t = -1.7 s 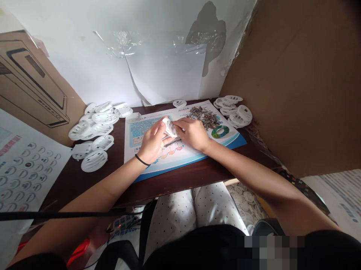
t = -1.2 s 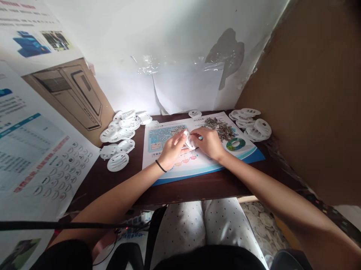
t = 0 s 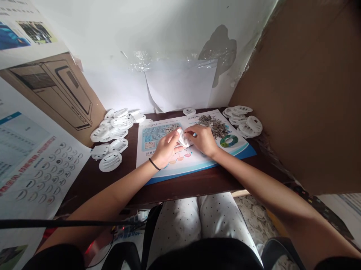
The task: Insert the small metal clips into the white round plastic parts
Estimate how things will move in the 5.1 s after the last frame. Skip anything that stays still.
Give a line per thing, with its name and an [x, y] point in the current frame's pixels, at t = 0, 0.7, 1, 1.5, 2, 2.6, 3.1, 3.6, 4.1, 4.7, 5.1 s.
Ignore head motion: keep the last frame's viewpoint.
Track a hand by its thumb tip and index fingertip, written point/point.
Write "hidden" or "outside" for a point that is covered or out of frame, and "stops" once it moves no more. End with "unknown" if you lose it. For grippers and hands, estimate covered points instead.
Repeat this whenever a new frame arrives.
white round plastic part: [183, 138] [182, 137] [180, 136] [178, 133] [175, 132] [176, 132] [175, 134] [180, 133] [177, 141] [178, 143] [167, 134]
left hand: [179, 131]/[182, 129] [180, 132]/[180, 128] [178, 131]/[180, 127] [175, 128]/[176, 125] [170, 127]/[175, 124] [169, 128]/[175, 124] [169, 130]/[175, 126] [177, 131]/[178, 121] [181, 135]/[181, 131] [181, 139]/[182, 133] [170, 131]/[169, 126]
right hand: [187, 134]/[183, 134] [185, 134]/[182, 135] [185, 134]/[179, 133] [185, 132]/[179, 132] [184, 132]/[178, 129] [185, 129]/[182, 129] [184, 132]/[180, 132] [188, 127]/[186, 128] [184, 135]/[184, 136] [183, 135]/[184, 139] [187, 147]/[185, 149]

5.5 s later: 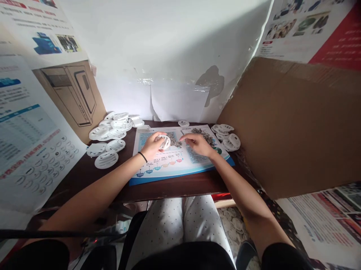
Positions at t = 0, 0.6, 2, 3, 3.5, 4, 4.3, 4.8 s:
thin metal hand tool: [187, 143] [184, 136] [177, 144] stops
right hand: [186, 140]/[180, 141] [185, 131]/[182, 137] [178, 144]/[177, 148] stops

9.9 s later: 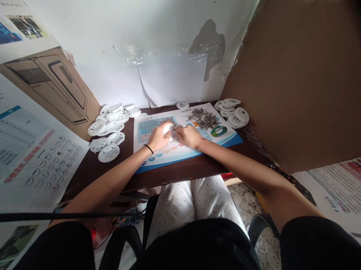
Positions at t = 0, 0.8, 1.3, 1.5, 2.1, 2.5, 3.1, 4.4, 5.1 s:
white round plastic part: [168, 130] [163, 129] [163, 121] [164, 123] [166, 121] [166, 123] [166, 126] [167, 129] [166, 130]
thin metal hand tool: [175, 130] [176, 128] [175, 123] [176, 127] [176, 126] [177, 128] [175, 126] [174, 130] [174, 129]
left hand: [169, 131]/[173, 124] [166, 129]/[167, 122] [160, 121]/[168, 119] [161, 121]/[167, 119] [159, 115]/[167, 115] [161, 118]/[167, 116] [164, 118]/[171, 118] stops
right hand: [177, 133]/[177, 134] [178, 126]/[176, 129] [177, 125]/[177, 130] [176, 125]/[176, 130] [177, 125]/[177, 131] [178, 126]/[175, 129] [177, 128]/[174, 129] [173, 133]/[173, 134] [174, 133]/[174, 134]

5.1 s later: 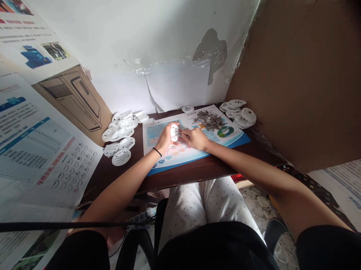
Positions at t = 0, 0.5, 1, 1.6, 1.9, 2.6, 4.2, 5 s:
thin metal hand tool: [182, 132] [182, 133] [181, 132] [182, 132] [182, 132] [181, 132] [190, 122] [189, 126]
left hand: [171, 124]/[180, 124] [171, 123]/[180, 124] [172, 123]/[179, 125] [173, 125]/[179, 125] [174, 126]/[180, 126] [171, 122]/[179, 126] [176, 124]/[177, 122] [179, 134]/[180, 131]
right hand: [182, 136]/[181, 137] [182, 136]/[182, 138] [180, 137]/[181, 136] [179, 138]/[181, 137] [180, 138]/[181, 137] [183, 134]/[181, 137] [185, 126]/[188, 124] [183, 131]/[180, 128]

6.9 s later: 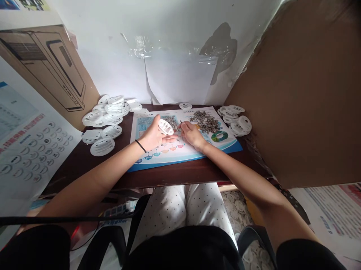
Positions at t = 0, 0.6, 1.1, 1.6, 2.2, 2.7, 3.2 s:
left hand: [161, 115]/[171, 124] [165, 118]/[173, 121] [166, 116]/[175, 124] [168, 120]/[177, 124] [168, 122]/[174, 126] [168, 124]/[173, 126] [168, 120]/[174, 125]

